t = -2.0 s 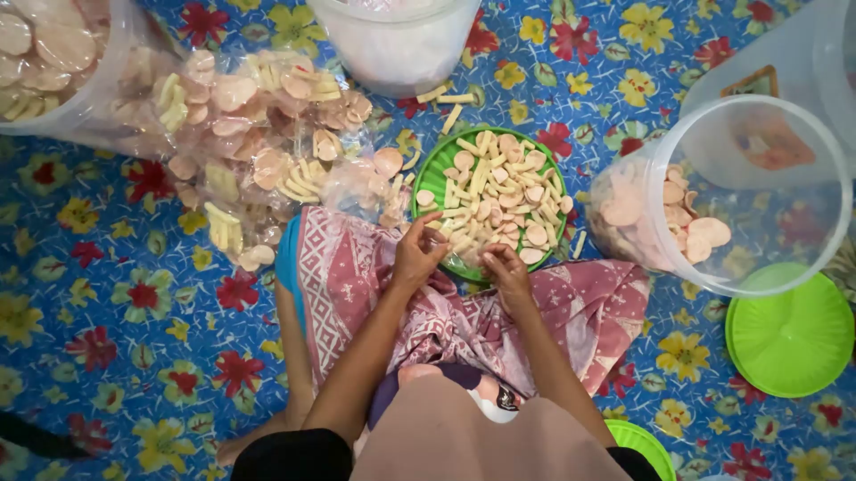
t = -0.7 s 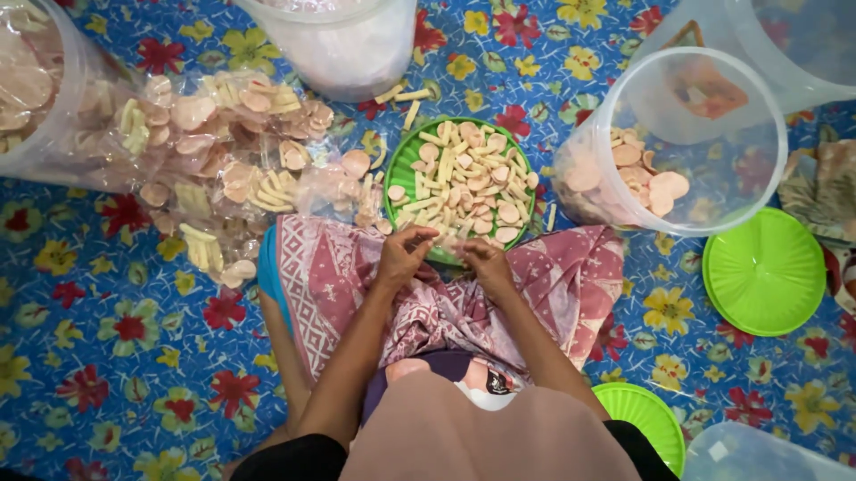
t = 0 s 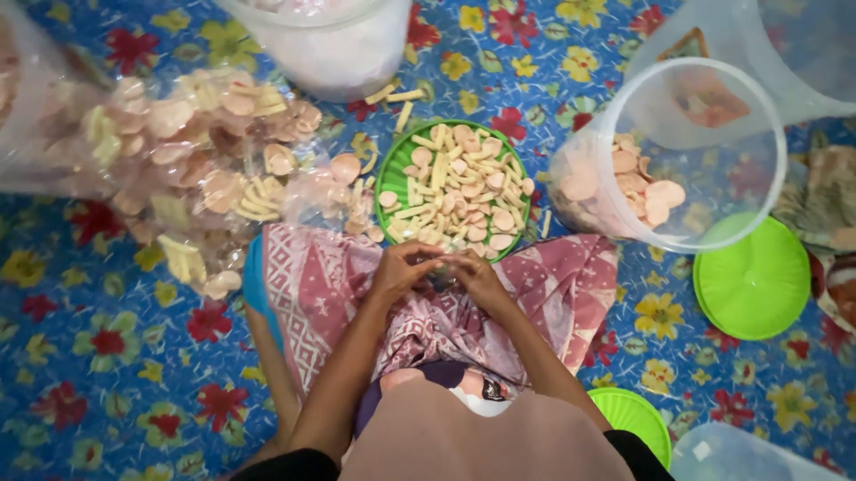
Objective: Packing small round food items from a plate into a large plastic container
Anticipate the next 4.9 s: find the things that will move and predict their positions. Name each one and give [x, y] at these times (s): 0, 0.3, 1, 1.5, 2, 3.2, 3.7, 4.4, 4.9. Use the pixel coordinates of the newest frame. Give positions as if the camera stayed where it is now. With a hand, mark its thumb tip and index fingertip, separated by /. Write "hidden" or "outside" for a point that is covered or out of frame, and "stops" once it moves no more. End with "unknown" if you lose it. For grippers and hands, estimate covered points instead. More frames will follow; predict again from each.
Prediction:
small clear plastic bag: [441, 269] [449, 255] [450, 244] [445, 250] [434, 248] [445, 259] [442, 258] [443, 248] [445, 238]
large round pink cracker: hidden hidden [660, 191] [668, 161] [502, 240] [448, 252] [442, 250] [443, 241] [442, 234]
left hand: [441, 265]/[438, 247] [441, 259]/[436, 244] [440, 249]/[441, 240] [436, 252]/[433, 242] [428, 252]/[421, 239] [439, 268]/[428, 228] [439, 258]/[431, 223] [428, 253]/[391, 206] [442, 270]/[421, 222]
right hand: [448, 270]/[441, 258] [585, 249]/[567, 220] [667, 206]/[658, 182] [686, 169]/[689, 158] [513, 249]/[515, 252] [460, 253]/[466, 240] [447, 252]/[451, 246] [460, 242]/[465, 239] [468, 239]/[473, 236]

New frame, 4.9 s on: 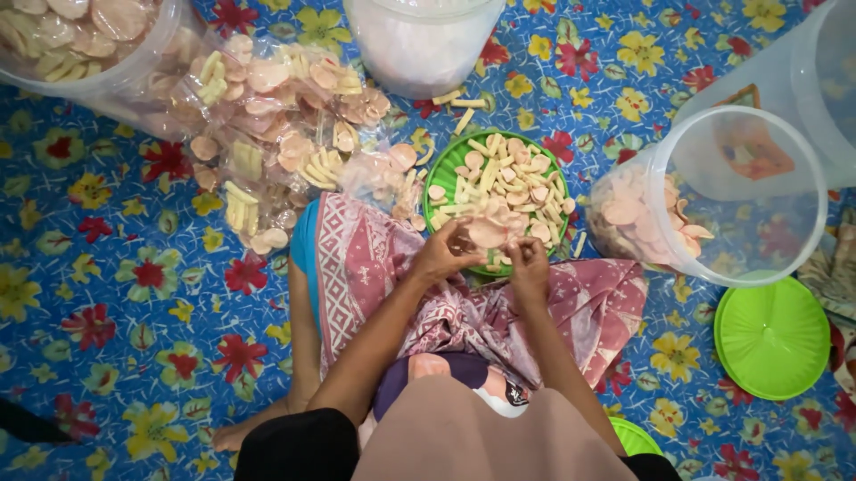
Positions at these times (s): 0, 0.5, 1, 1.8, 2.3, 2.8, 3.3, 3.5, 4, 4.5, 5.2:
small clear plastic bag: [488, 238] [481, 254] [474, 245] [476, 253] [473, 250] [226, 198] hidden hidden hidden hidden hidden
large round pink cracker: [487, 234] [481, 252] [472, 247] [475, 255] [467, 253] [230, 198] hidden hidden hidden hidden hidden
small clear plastic bag: hidden hidden hidden hidden hidden hidden [366, 177] [366, 177] [371, 175] [386, 156] [478, 258]
left hand: [482, 266]/[469, 218] [480, 243]/[476, 221] [473, 231]/[470, 224] [476, 237]/[473, 237] [460, 236]/[462, 236] [186, 192]/[179, 183] [337, 172]/[331, 164] [372, 192]/[349, 164] [363, 182]/[359, 173] [369, 161]/[372, 163] [469, 245]/[464, 243]
right hand: [509, 244]/[514, 242] [491, 250]/[488, 246] [482, 245]/[484, 234] [476, 252]/[484, 249] [497, 245]/[494, 254] [508, 254]/[506, 248] [501, 256]/[501, 247] [501, 255]/[501, 247] [497, 252]/[497, 244] [497, 251]/[495, 243] [483, 269]/[488, 251]

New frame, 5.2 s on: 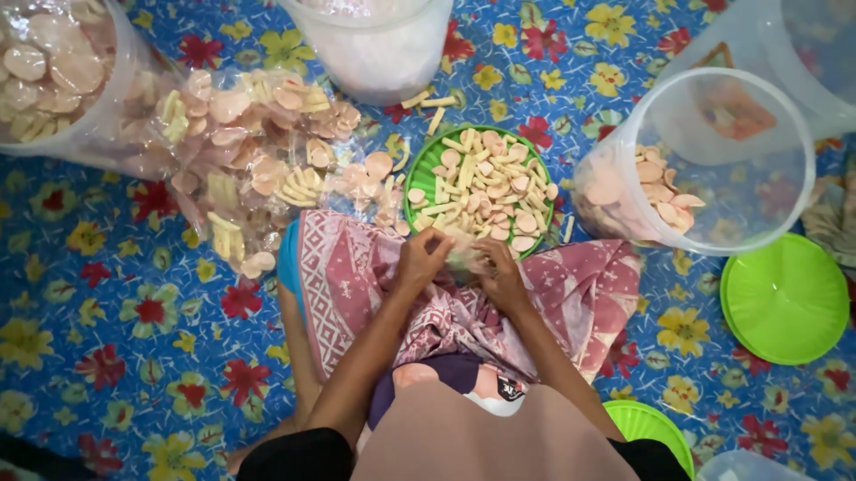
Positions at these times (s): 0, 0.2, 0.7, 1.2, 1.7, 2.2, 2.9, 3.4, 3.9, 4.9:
small clear plastic bag: [461, 254] [460, 249] [476, 248] [477, 249] [477, 250] [483, 243] [477, 243] [467, 262] [469, 263] [475, 243]
left hand: [451, 242]/[447, 241] [439, 232]/[440, 238] [347, 196]/[318, 174] [481, 258]/[480, 225] [479, 249]/[485, 225] [478, 244]/[474, 209] [380, 202]/[357, 188] [480, 257]/[473, 246] [471, 262]/[466, 259] [475, 243]/[478, 230]
right hand: [468, 265]/[471, 246] [488, 250]/[482, 245] [517, 237]/[505, 233] [499, 256]/[483, 258] [492, 262]/[479, 267] [504, 242]/[498, 243] [497, 241]/[494, 233] [471, 256]/[475, 254] [467, 265]/[472, 261] [480, 257]/[482, 246]

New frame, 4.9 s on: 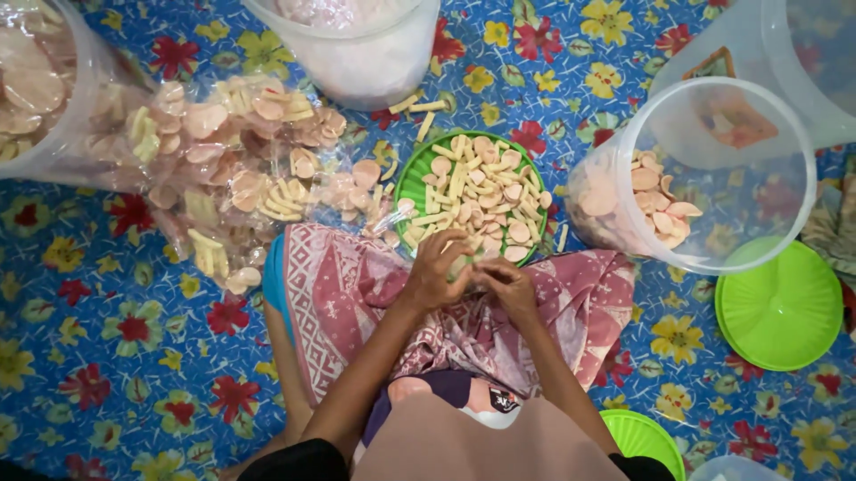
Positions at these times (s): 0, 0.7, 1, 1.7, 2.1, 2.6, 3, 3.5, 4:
small clear plastic bag: [469, 265] [475, 262] [479, 259] [468, 277] [444, 254] [454, 254] [456, 250] [463, 254] [463, 263]
small round pink crackers: hidden hidden hidden hidden hidden hidden [510, 232] [480, 246] [461, 259]
left hand: [469, 266]/[472, 252] [460, 254]/[454, 220] [467, 266]/[459, 226] [463, 278]/[462, 268] [437, 250]/[432, 243] [447, 253]/[446, 246] [447, 246]/[447, 240] [452, 250]/[452, 243] [457, 261]/[454, 247]
right hand: [475, 276]/[477, 265] [491, 281]/[487, 274] [498, 274]/[492, 261] [477, 290]/[476, 281] [518, 245]/[512, 231] [513, 245]/[511, 226] [506, 229]/[514, 224] [483, 245]/[491, 240] [472, 258]/[474, 252]

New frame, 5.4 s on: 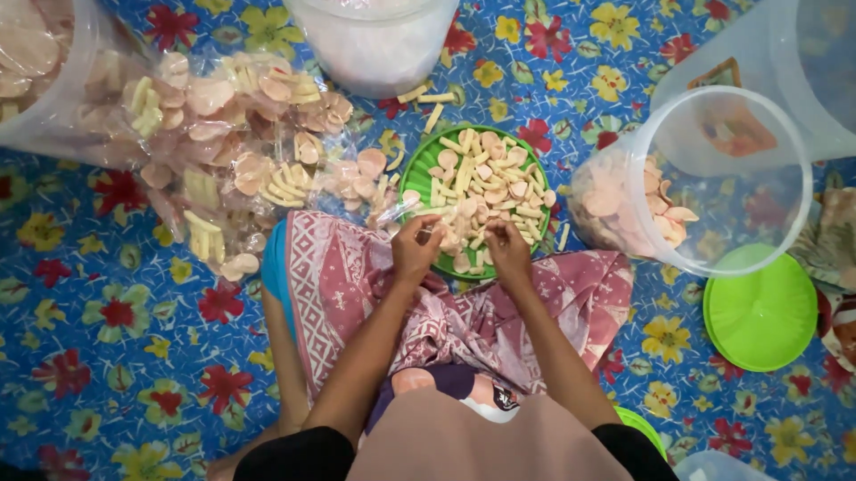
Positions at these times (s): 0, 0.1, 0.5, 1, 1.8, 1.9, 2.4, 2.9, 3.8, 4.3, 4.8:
small clear plastic bag: [456, 230] [452, 225] [448, 223] [465, 236] [471, 258] [471, 258] [469, 254] [454, 236] [462, 238] [464, 249] [464, 253]
small round pink crackers: [448, 238] [446, 235] [441, 229] [454, 239] [468, 252] [468, 252] [465, 247] [448, 233] [454, 234] [460, 245] [463, 250]
left hand: [443, 231]/[439, 216] [440, 227]/[435, 212] [439, 225]/[434, 209] [448, 233]/[447, 217] [464, 265]/[467, 243] [463, 265]/[466, 242] [469, 253]/[466, 229] [454, 235]/[449, 212] [452, 231]/[445, 208] [457, 240]/[453, 216] [467, 258]/[461, 229]
right hand: [485, 233]/[489, 226] [480, 219]/[482, 212] [470, 216]/[468, 206] [491, 232]/[496, 222] [486, 246]/[488, 238] [486, 246]/[488, 238] [486, 246]/[485, 242] [489, 221]/[490, 219] [488, 235]/[494, 231] [479, 247]/[485, 241] [477, 252]/[483, 244]

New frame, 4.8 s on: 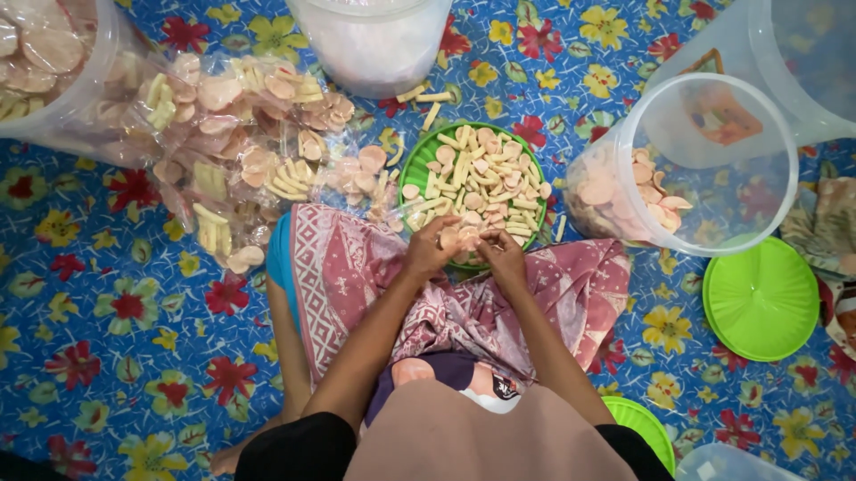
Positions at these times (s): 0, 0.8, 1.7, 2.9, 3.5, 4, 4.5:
left hand: [466, 247]/[459, 218] [469, 239]/[467, 216] [455, 233]/[450, 200] [458, 233]/[456, 224] [459, 226]/[458, 220] [459, 224]/[456, 214] [460, 238]/[455, 240]
right hand: [476, 241]/[481, 234] [482, 232]/[483, 227] [511, 220]/[513, 219] [477, 237]/[478, 233] [476, 231]/[473, 228] [472, 226]/[474, 217] [472, 247]/[480, 247]

